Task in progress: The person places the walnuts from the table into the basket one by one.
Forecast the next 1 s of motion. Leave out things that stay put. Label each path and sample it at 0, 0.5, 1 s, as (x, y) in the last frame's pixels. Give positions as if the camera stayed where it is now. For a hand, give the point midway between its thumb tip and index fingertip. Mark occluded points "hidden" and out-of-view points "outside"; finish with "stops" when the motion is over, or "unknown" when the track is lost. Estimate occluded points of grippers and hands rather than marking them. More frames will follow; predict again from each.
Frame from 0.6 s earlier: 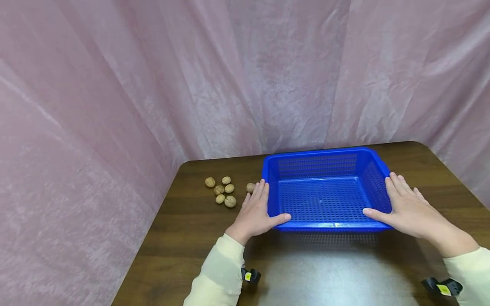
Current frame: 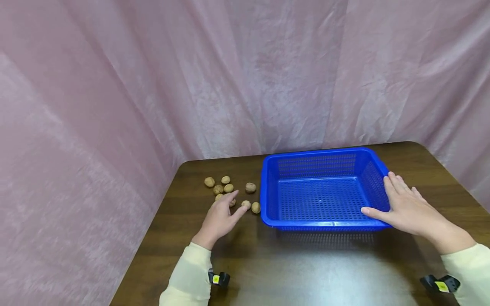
left hand: (242, 198) (246, 204) (249, 207)

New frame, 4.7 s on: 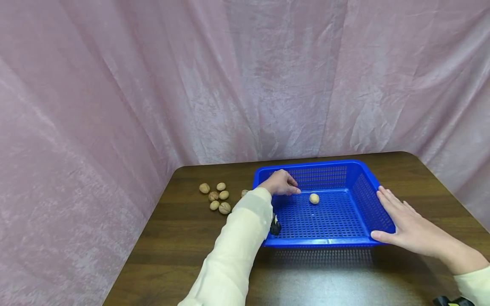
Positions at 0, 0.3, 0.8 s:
left hand: (296, 189) (296, 186) (292, 164)

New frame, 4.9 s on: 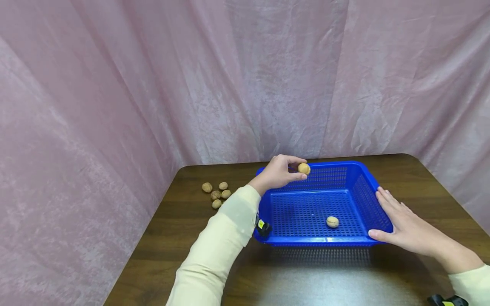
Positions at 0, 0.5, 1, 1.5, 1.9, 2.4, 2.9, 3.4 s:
walnut: (304, 169) (305, 171) (304, 183) (302, 194) (310, 196) stops
left hand: (304, 170) (306, 171) (303, 184) (300, 196) (299, 197) (298, 197) (301, 184) (285, 163)

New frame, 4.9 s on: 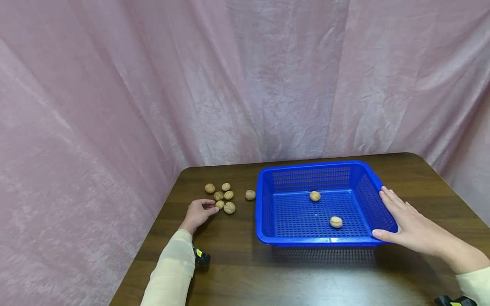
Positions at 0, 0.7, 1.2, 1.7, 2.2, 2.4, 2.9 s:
walnut: (220, 205) (220, 204) (215, 203) (223, 193) (255, 185) (269, 181) (297, 170)
left hand: (216, 205) (219, 205) (215, 204) (223, 194) (255, 187) (269, 183) (295, 173)

